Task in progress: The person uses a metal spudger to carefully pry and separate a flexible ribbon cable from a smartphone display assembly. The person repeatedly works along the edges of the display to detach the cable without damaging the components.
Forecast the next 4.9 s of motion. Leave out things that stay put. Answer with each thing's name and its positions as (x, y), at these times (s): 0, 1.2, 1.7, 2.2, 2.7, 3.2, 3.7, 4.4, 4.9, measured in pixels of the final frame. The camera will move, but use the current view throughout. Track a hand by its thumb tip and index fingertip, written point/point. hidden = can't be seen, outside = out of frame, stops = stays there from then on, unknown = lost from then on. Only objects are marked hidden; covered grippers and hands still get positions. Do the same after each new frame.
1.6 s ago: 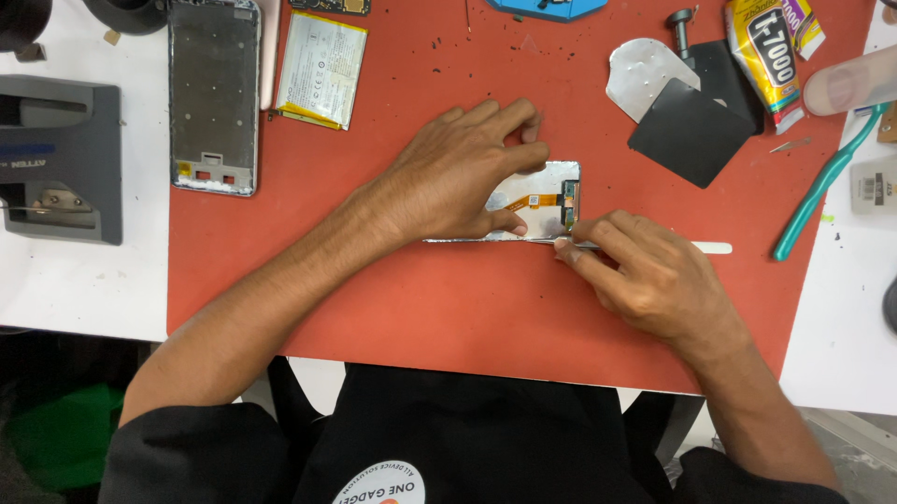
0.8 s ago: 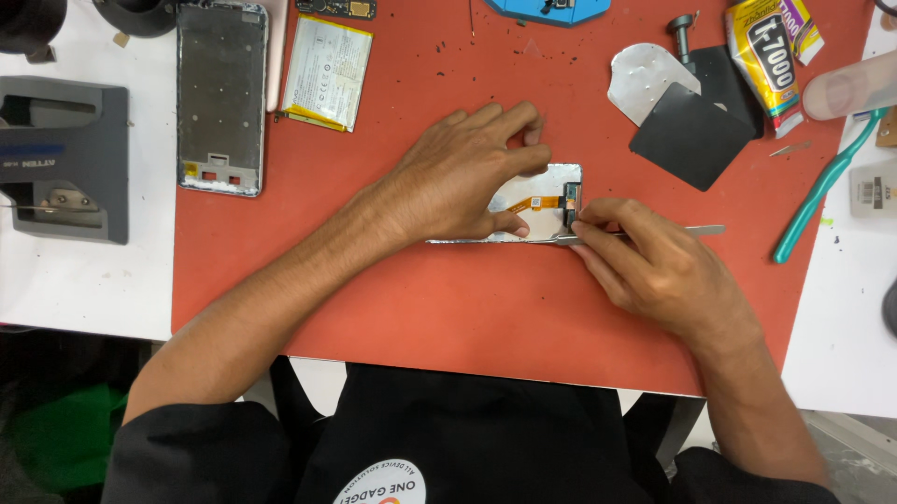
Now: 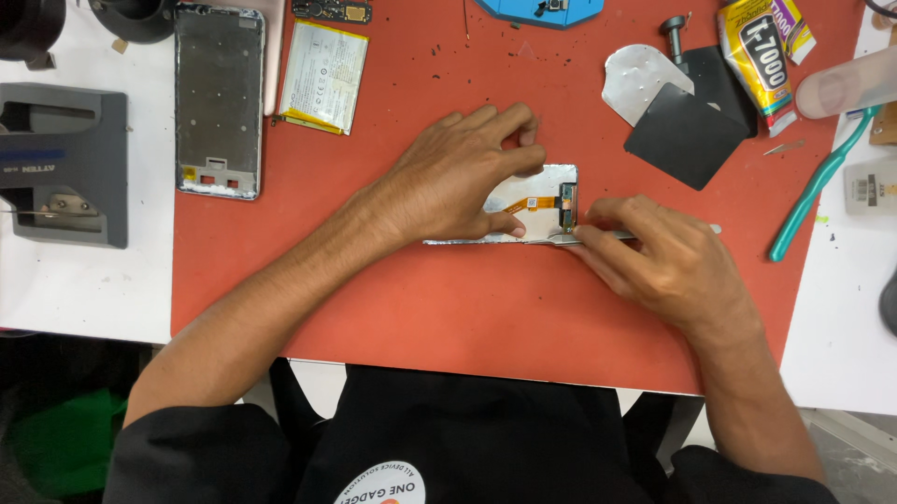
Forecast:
left hand: (517, 238)/(517, 183) (518, 238)/(521, 176) (517, 239)/(521, 177) (517, 238)/(523, 176) (517, 238)/(522, 176) (517, 240)/(520, 177) (519, 218)/(536, 163) (504, 233)/(542, 162) (507, 233)/(542, 164)

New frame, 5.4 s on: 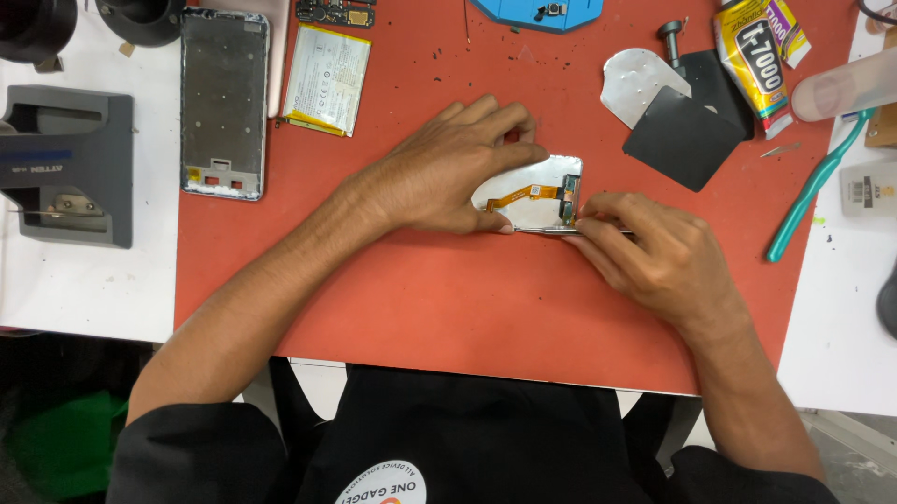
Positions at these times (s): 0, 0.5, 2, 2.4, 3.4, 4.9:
right hand: (573, 227)/(589, 227) (575, 223)/(591, 225) (572, 227)/(592, 229) (596, 216)/(599, 237) (567, 231)/(584, 210) (574, 226)/(574, 219)

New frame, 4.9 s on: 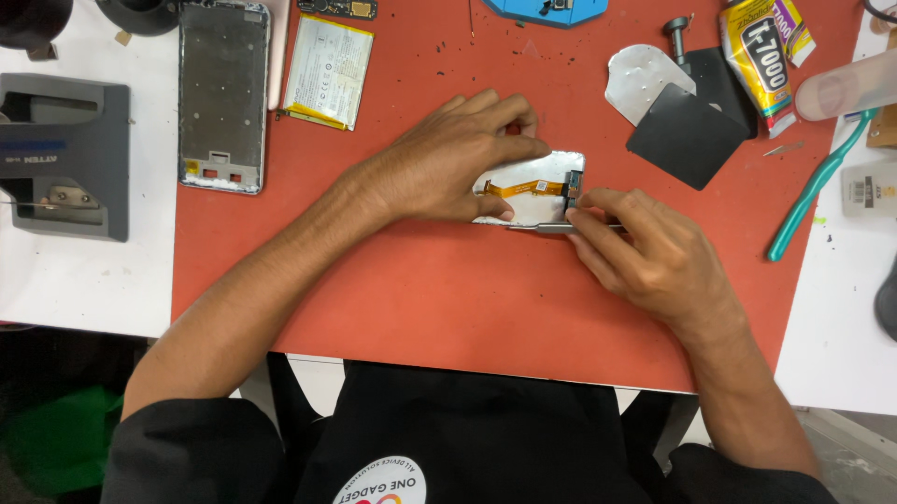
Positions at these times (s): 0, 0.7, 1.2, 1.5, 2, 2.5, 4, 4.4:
metal tweezers used as a spudger: (605, 227) (633, 220) (637, 243) (636, 248) (629, 224) (619, 215) (608, 236) (606, 236)
left hand: (508, 218)/(538, 161) (562, 200)/(556, 200) (569, 244)/(553, 242) (566, 252)/(555, 256) (502, 100)/(494, 118) (472, 66)/(481, 37) (512, 221)/(517, 160) (502, 224)/(520, 159)
right hand: (577, 223)/(578, 216) (595, 201)/(581, 193) (581, 239)/(600, 250) (583, 246)/(614, 267) (574, 214)/(597, 220) (594, 212)/(573, 185) (567, 224)/(563, 222) (561, 230)/(558, 225)

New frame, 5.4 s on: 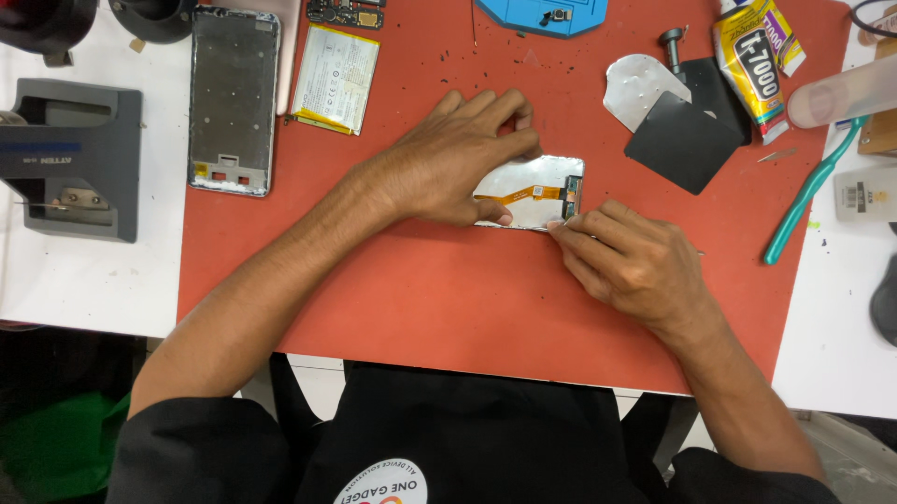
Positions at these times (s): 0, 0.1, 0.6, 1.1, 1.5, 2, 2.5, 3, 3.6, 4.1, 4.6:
metal tweezers used as a spudger: (608, 239) (607, 240) (608, 240) (604, 241) (605, 241) (601, 237) (594, 236) (592, 235) (593, 239) (590, 240) (587, 244)

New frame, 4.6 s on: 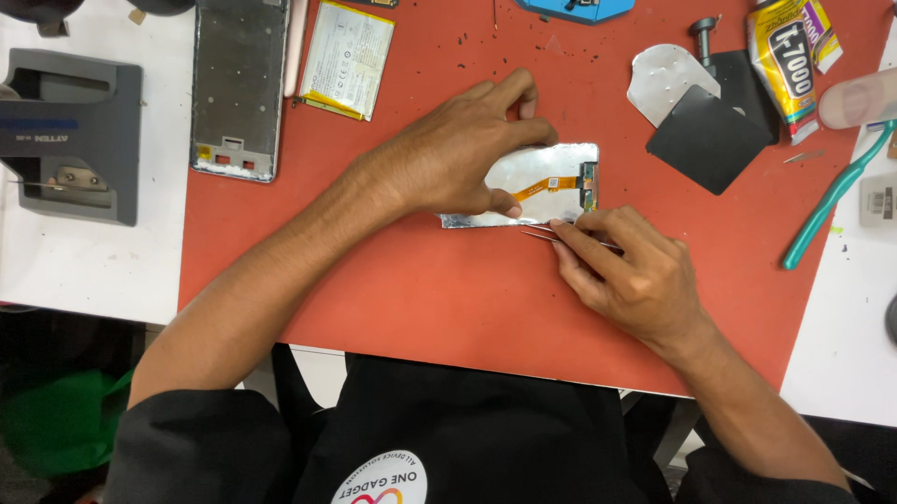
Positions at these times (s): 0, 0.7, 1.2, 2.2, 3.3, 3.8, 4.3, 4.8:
metal tweezers used as a spudger: (605, 244) (596, 248) (601, 243) (594, 231) (596, 234) (596, 232) (606, 231) (590, 233)
left hand: (516, 217)/(543, 151) (514, 219)/(541, 154) (514, 220)/(535, 156) (498, 219)/(533, 156) stops
right hand: (561, 231)/(561, 227) (549, 233)/(548, 233) (554, 227)/(550, 227) (570, 219)/(542, 216) (566, 220)/(539, 222) (562, 219)/(540, 223) (567, 216)/(548, 224) (554, 221)/(529, 220)

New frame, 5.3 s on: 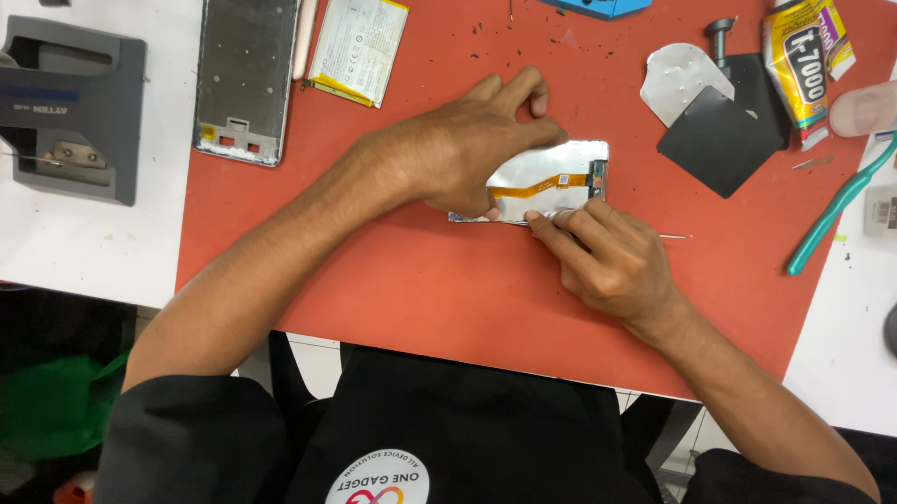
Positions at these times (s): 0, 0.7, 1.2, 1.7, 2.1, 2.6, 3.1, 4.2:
smartphone display panel with orange ribbon cable: (528, 181) (529, 183) (530, 183) (529, 182) (533, 188) (536, 186) (573, 171) (565, 166)
metal tweezers used as a spudger: (598, 230) (591, 233) (595, 233) (592, 235) (606, 236) (623, 226) (636, 218) (624, 212)
left hand: (487, 215)/(547, 155) (490, 218)/(558, 158) (491, 219)/(554, 159) (488, 219)/(550, 160) (494, 218)/(546, 156) (488, 220)/(528, 155) (530, 182)/(582, 137) (530, 198)/(559, 135)
right hand: (567, 216)/(535, 214) (557, 222)/(552, 217) (552, 225)/(543, 215) (553, 228)/(553, 221) (566, 224)/(563, 222) (555, 229)/(582, 202) (575, 203)/(595, 181) (588, 200)/(588, 214)

